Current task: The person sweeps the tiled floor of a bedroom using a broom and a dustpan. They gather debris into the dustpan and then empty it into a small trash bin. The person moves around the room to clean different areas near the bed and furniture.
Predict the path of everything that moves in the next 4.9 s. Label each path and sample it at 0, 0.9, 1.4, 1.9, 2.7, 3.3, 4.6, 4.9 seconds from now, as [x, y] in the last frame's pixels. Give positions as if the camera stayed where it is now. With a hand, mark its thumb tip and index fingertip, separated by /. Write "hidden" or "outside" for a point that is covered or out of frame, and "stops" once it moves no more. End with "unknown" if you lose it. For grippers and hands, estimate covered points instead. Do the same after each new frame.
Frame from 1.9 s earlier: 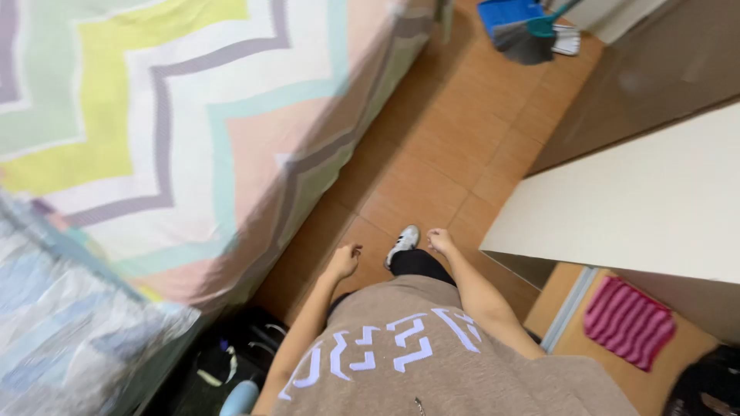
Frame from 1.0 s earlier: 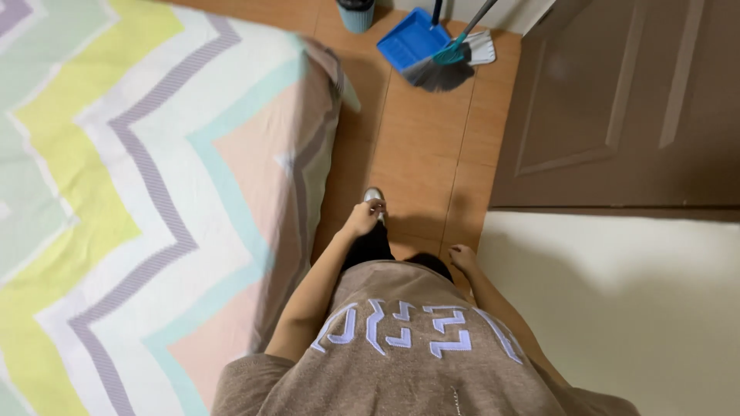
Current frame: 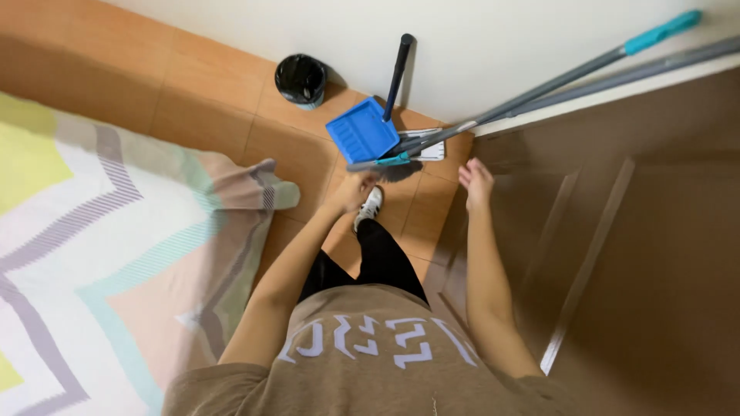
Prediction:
grey and teal broom: [497, 112] [483, 119] [343, 154] [167, 109] outside outside outside outside
left hand: [372, 184]/[377, 178] [358, 163]/[361, 156] [375, 155]/[365, 120] [171, 89]/[164, 79] outside outside outside outside
right hand: [474, 163]/[473, 158] [516, 95]/[510, 111] [358, 160]/[353, 150] [217, 130]/[209, 129] outside/[141, 1] outside outside outside

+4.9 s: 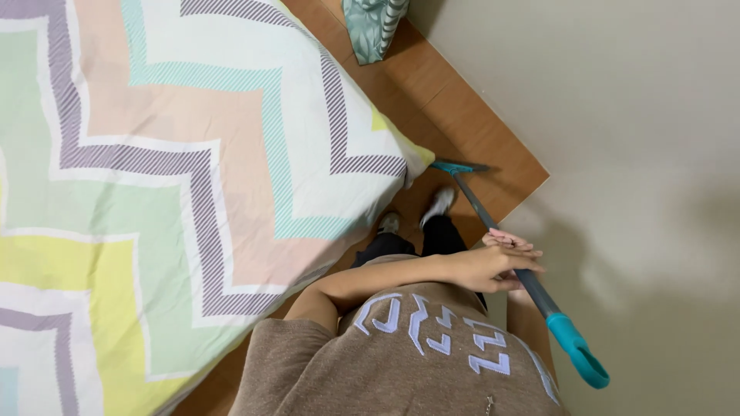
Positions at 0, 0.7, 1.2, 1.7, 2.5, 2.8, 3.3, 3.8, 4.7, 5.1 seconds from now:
grey and teal broom: [488, 222] [483, 93] outside outside outside outside outside outside outside outside
left hand: [519, 290]/[543, 273] [578, 103]/[585, 66] outside outside outside outside outside outside outside outside
right hand: [485, 208]/[482, 217] [513, 63]/[508, 67] [466, 15]/[467, 14] outside outside outside outside outside outside outside

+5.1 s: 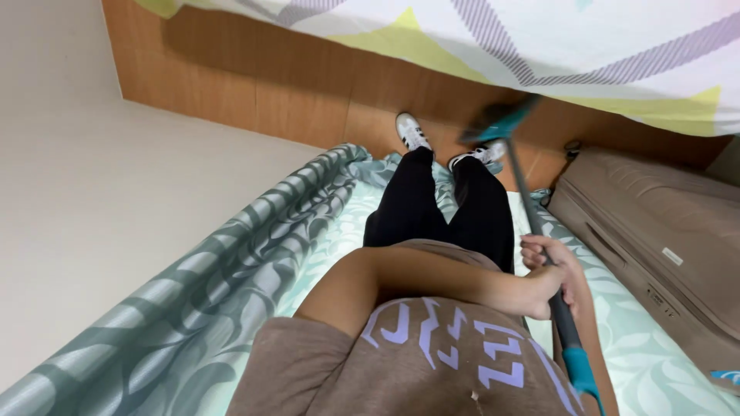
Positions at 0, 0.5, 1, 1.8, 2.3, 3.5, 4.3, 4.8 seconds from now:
grey and teal broom: [530, 214] [393, 141] [404, 131] [445, 115] [474, 129] [397, 108] [318, 104] [197, 71]
left hand: [549, 220]/[547, 232] [405, 163]/[413, 167] [449, 156]/[467, 168] [507, 90]/[524, 87] [489, 104]/[497, 104] [435, 88]/[452, 84] [340, 74]/[350, 67] [220, 63]/[226, 46]
right hand: [520, 234]/[537, 244] [391, 162]/[395, 166] [422, 160]/[435, 156] [499, 106]/[493, 98] [507, 116]/[502, 104] [434, 103]/[435, 99] [351, 96]/[354, 91] [233, 68]/[240, 63]

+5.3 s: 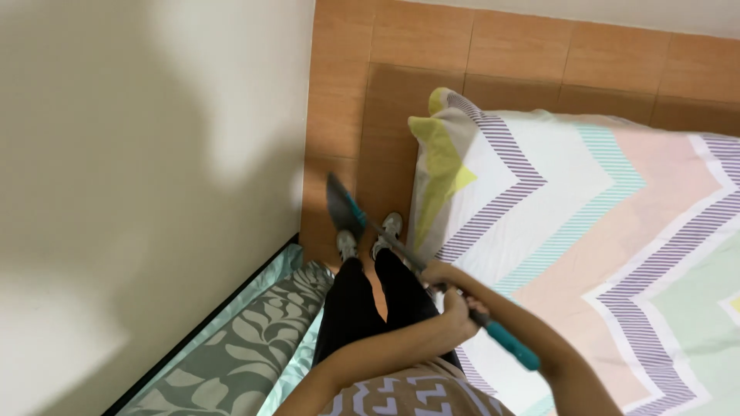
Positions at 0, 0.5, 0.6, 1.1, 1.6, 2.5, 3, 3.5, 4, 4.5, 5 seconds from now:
grey and teal broom: [410, 260] [424, 160] [407, 157] [365, 155] [380, 102] [483, 57] [364, 33] [444, 51] [394, 57] [481, 48] [435, 74]
left hand: [454, 280]/[466, 293] [431, 205]/[440, 223] [419, 207]/[431, 225] [394, 197]/[399, 215] [364, 122]/[383, 142] [495, 57]/[468, 73] [382, 14]/[383, 27] [444, 83]/[441, 87] [404, 84]/[404, 84] [475, 78]/[473, 82] [448, 105]/[446, 101]
right hand: [424, 283]/[430, 286] [427, 190]/[438, 185] [414, 192]/[426, 189] [367, 188]/[373, 183] [384, 129]/[380, 123] [477, 98]/[478, 95] [367, 68]/[366, 68] [438, 63]/[434, 62] [394, 68]/[392, 63] [468, 58]/[473, 57] [436, 87]/[432, 82]

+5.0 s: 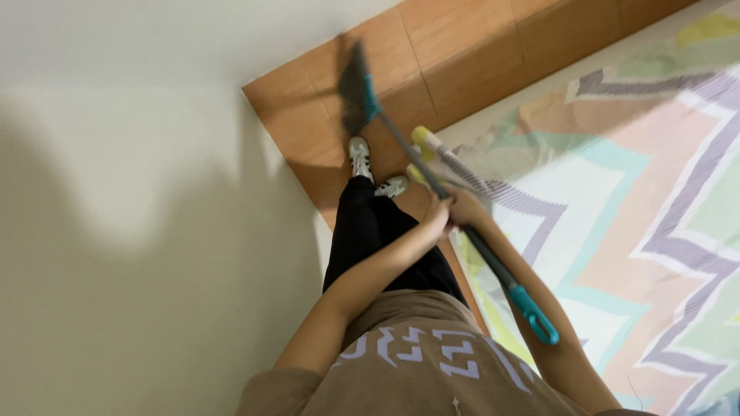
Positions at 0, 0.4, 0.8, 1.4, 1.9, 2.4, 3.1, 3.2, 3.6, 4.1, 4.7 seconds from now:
grey and teal broom: [428, 177] [473, 154] [458, 196] [454, 149] [434, 143] [535, 73] [521, 111] [540, 107] [627, 63] [560, 137] [667, 31]
left hand: [453, 194]/[446, 184] [477, 186]/[477, 175] [470, 212]/[475, 216] [449, 168]/[469, 183] [440, 155]/[447, 168] [534, 97]/[531, 100] [516, 138]/[512, 142] [531, 127]/[530, 136] [616, 93]/[604, 82] [547, 149]/[547, 169] [640, 71]/[625, 52]
right hand: [444, 207]/[434, 194] [475, 192]/[478, 179] [462, 223]/[458, 214] [464, 180]/[468, 157] [447, 170]/[438, 156] [534, 91]/[528, 89] [532, 141]/[531, 128] [548, 135]/[548, 122] [623, 102]/[631, 85] [574, 154]/[577, 140] [671, 51]/[698, 33]

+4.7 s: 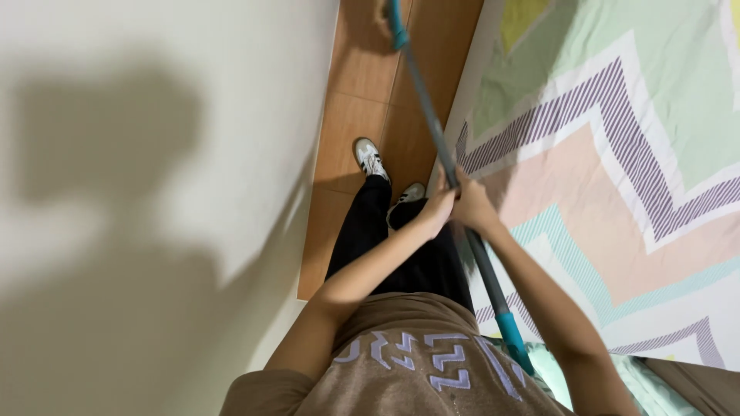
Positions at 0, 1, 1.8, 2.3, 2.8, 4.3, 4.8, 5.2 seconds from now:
grey and teal broom: [443, 153] [433, 125] [466, 80] [473, 122] [507, 57] [493, 55] outside outside
left hand: [457, 183]/[441, 161] [440, 135]/[466, 154] [495, 122]/[468, 109] [487, 127]/[514, 144] [518, 79]/[527, 89] [514, 91]/[478, 79] outside outside
right hand: [445, 203]/[455, 163] [468, 149]/[452, 124] [512, 122]/[500, 92] [504, 152]/[491, 130] [533, 87]/[523, 71] [510, 98]/[494, 87] outside outside

